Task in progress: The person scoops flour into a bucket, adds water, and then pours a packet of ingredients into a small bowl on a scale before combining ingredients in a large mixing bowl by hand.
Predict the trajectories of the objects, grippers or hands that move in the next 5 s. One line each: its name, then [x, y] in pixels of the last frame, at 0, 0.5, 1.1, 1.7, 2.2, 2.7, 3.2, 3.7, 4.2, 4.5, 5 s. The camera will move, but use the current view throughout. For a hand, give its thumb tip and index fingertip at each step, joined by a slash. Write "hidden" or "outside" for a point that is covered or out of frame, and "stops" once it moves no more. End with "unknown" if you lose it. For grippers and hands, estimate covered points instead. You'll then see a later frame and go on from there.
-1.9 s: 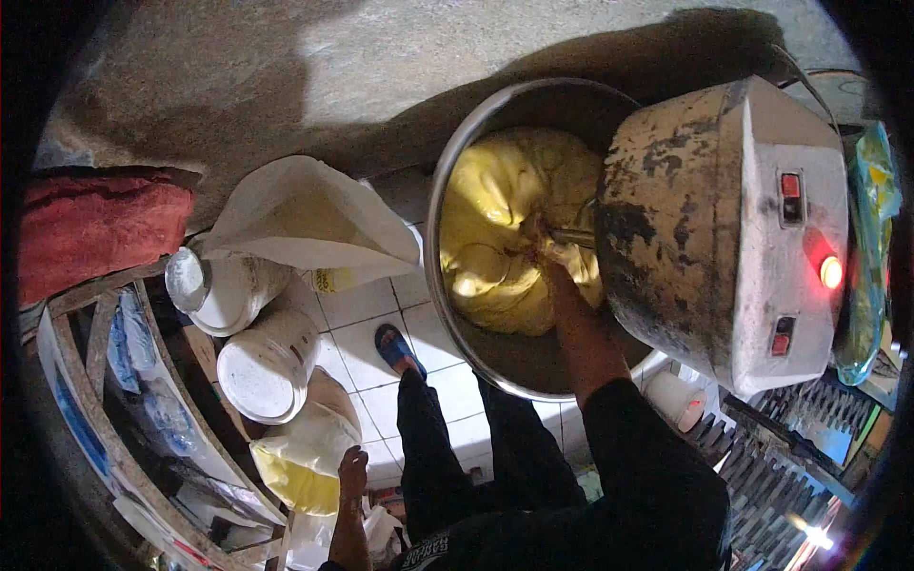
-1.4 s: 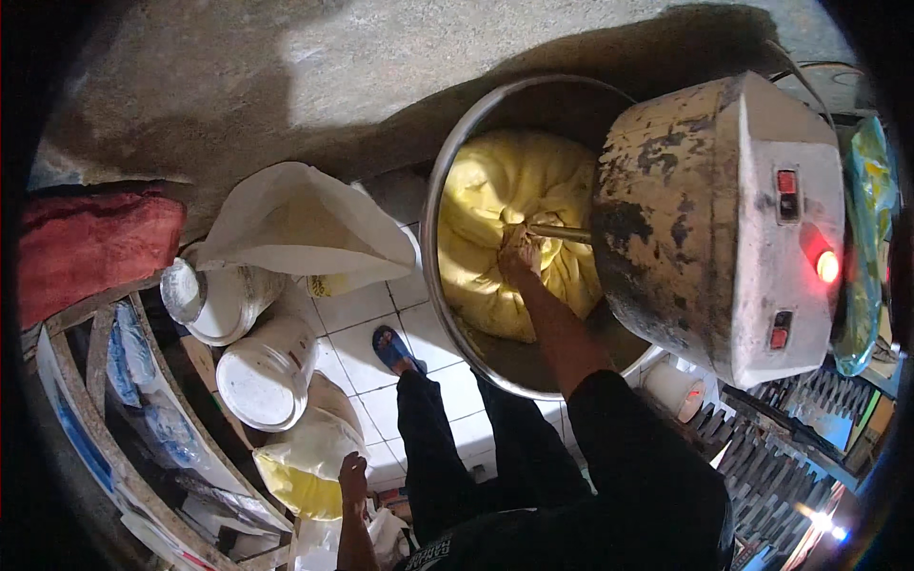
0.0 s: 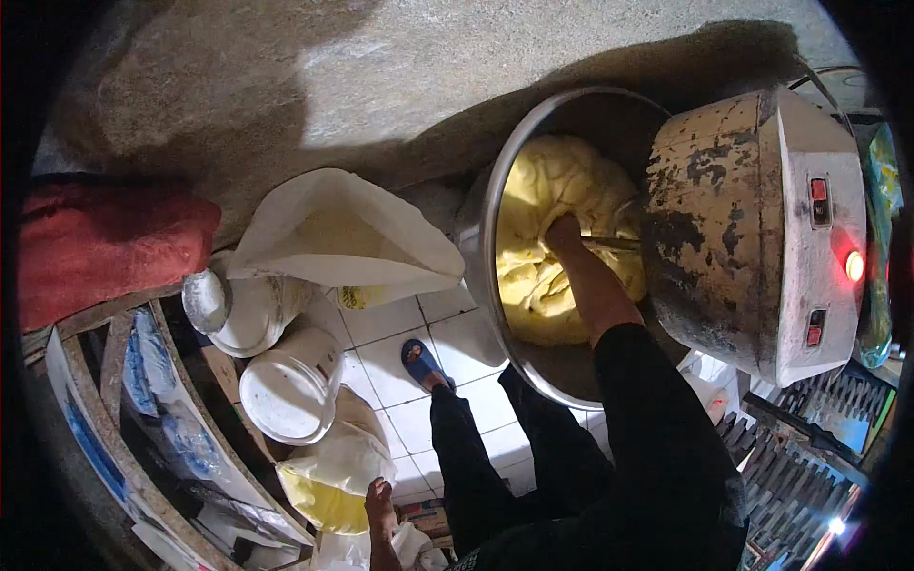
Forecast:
yellow dough: [561, 240] [573, 232] [574, 235] [560, 252] [572, 235] [558, 245] [575, 233] [575, 239] [553, 235] [578, 246] [561, 323]
left hand: [387, 484]/[381, 473] [392, 488]/[386, 482] [390, 483]/[386, 475] [401, 479]/[399, 472] [397, 474]/[392, 465] [398, 478]/[394, 472] [392, 472]/[387, 463] [411, 485]/[402, 477] [397, 477]/[393, 469] [399, 474]/[395, 466] [443, 444]/[458, 420]
right hand: [552, 229]/[555, 225] [565, 229]/[569, 215] [487, 235]/[486, 220] [549, 293]/[549, 279] [483, 248]/[488, 236] [561, 299]/[561, 294] [493, 231]/[492, 227] [539, 289]/[544, 275] [500, 237]/[496, 225] [556, 290]/[561, 271] [642, 191]/[586, 182]

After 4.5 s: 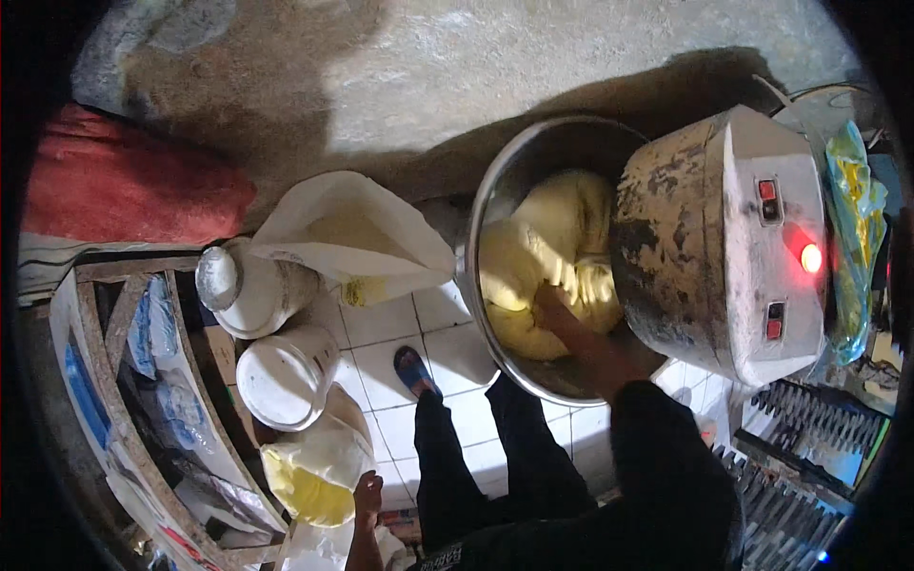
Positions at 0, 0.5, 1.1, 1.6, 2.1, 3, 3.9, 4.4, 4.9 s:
yellow dough: [550, 261] [520, 313] stops
left hand: [379, 476]/[376, 469] [415, 417]/[430, 400] [731, 460]/[723, 417] [702, 398]/[688, 352] [501, 359]/[525, 361] [519, 268]/[489, 272] [544, 287]/[532, 310] [512, 270]/[512, 277] [486, 298]/[487, 280]
right hand: [529, 301]/[535, 285] [576, 192]/[533, 190] [802, 218]/[795, 134] [787, 351]/[745, 403] [630, 345]/[539, 347] [522, 319]/[506, 306] [506, 240]/[514, 254] [515, 315]/[519, 298] [520, 269]/[494, 269]

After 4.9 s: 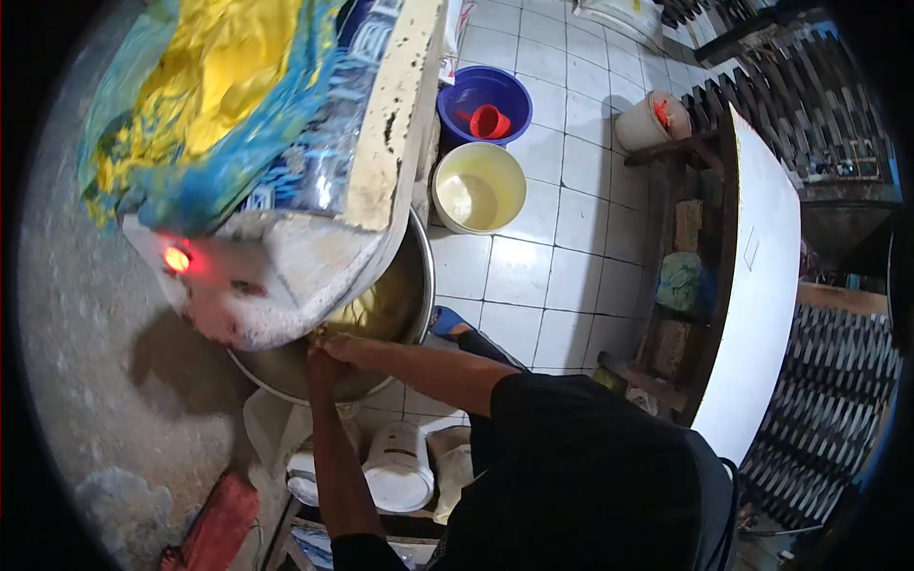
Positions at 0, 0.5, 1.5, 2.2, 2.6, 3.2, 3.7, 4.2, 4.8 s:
yellow dough: [360, 307] [350, 326] [310, 336] stops
red cloth towel: [217, 528] [217, 528] [217, 528] [217, 508] [193, 539] [178, 559] [180, 567] outside [189, 562]
left hand: [342, 349]/[332, 339] [329, 386]/[321, 376] [292, 501]/[296, 502] outside/[291, 554] outside/[229, 553] outside/[225, 556] outside/[244, 567] [254, 569]/[246, 557] outside/[224, 562]
right hand: [312, 335]/[313, 345] [319, 333]/[325, 335] [346, 482]/[336, 466] [254, 482]/[244, 461] [262, 553]/[250, 552] outside/[209, 560] outside/[230, 556] outside/[182, 560] outside/[205, 554]

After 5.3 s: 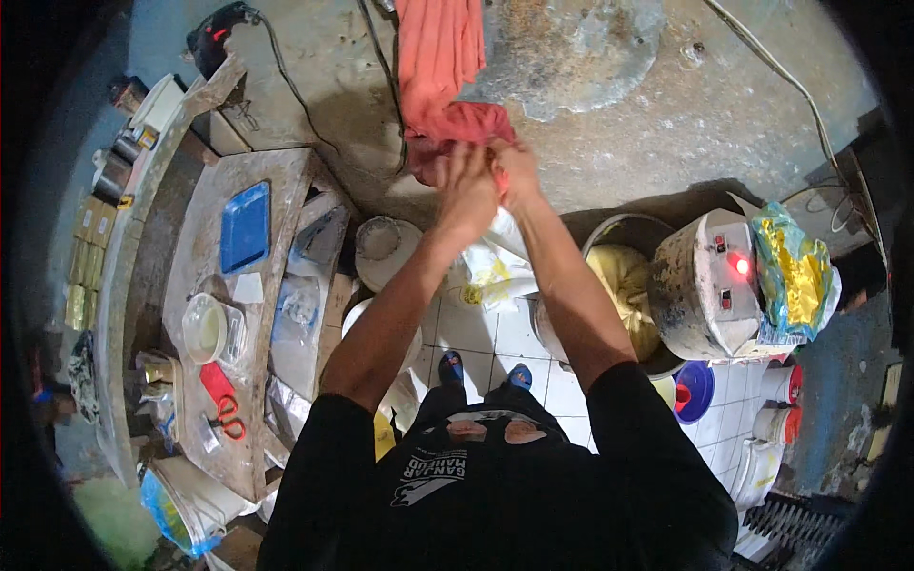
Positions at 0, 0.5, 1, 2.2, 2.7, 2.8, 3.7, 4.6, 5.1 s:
red cloth towel: [446, 93] [454, 70] [437, 73] stops
blue and silver powder packet: hidden [164, 430] [164, 430] [164, 430] [164, 430] [169, 435] [222, 443] [191, 290] [188, 289]
left hand: [497, 198]/[490, 168] [456, 319]/[438, 284] [349, 464]/[341, 456] [280, 485]/[274, 479] [178, 430]/[173, 435] [171, 418]/[168, 425] [212, 460]/[219, 463] [283, 482]/[276, 481] [444, 517]/[447, 513]
right hand: [489, 140]/[485, 133] [515, 224]/[517, 217] [474, 350]/[471, 337] [269, 380]/[255, 372] [482, 313]/[486, 315] [491, 319]/[494, 319] [237, 418]/[237, 455] [194, 246]/[191, 272] [178, 262]/[185, 258]

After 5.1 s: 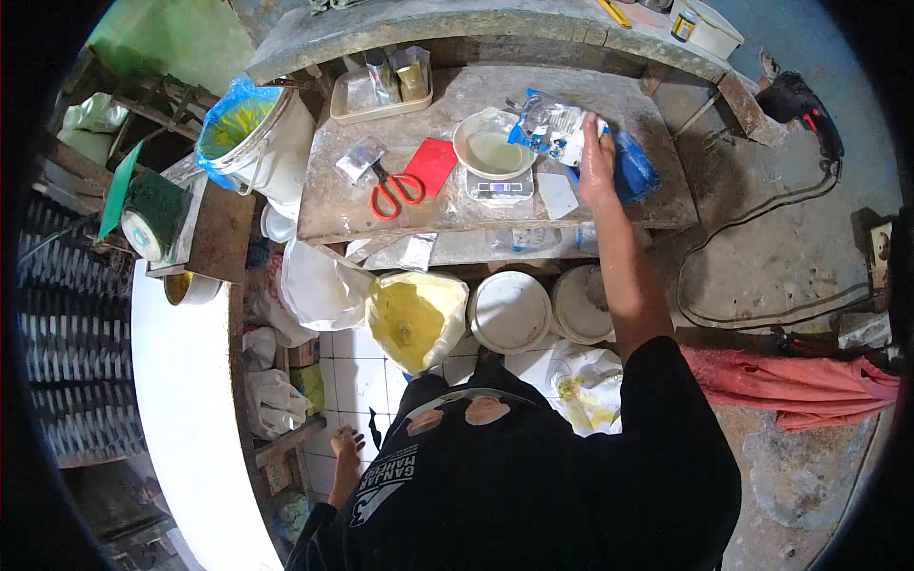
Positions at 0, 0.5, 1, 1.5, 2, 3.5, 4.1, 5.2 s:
blue and silver powder packet: [554, 130] [535, 131] [544, 128] [555, 121] [553, 114] [537, 128] [563, 120] [562, 125]
left hand: [345, 423]/[349, 423] [342, 383]/[341, 380] [354, 403]/[355, 402] [343, 384]/[343, 382] [341, 386]/[342, 385] [342, 389]/[344, 388] [342, 380]/[343, 379] [333, 370]/[336, 367]
right hand: [588, 116]/[582, 115] [545, 114]/[561, 113] [563, 103]/[572, 112] [582, 96]/[585, 113] [586, 94]/[581, 111] [558, 104]/[566, 112] [600, 105]/[590, 115] [605, 113]/[587, 118]

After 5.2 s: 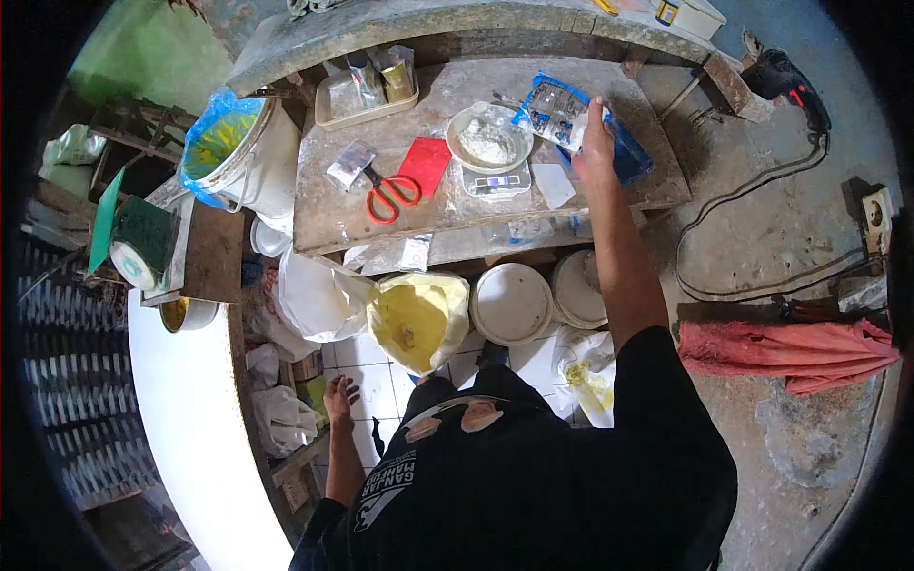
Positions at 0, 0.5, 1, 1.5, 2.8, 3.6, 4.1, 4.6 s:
blue and silver powder packet: [557, 114] [533, 119] [532, 113] [526, 114] [423, 165] [433, 163] [432, 162] [440, 161]
left hand: [344, 380]/[346, 376] [346, 384]/[347, 381] [352, 398]/[352, 395] [356, 403]/[357, 401] [404, 151]/[407, 161] [418, 150]/[420, 157] stops
right hand: [599, 101]/[581, 106] [547, 92]/[560, 99] [556, 85]/[565, 96] [555, 84]/[565, 100] [504, 142]/[500, 135] [440, 136]/[437, 133] [465, 115]/[462, 118] [499, 143]/[495, 140]

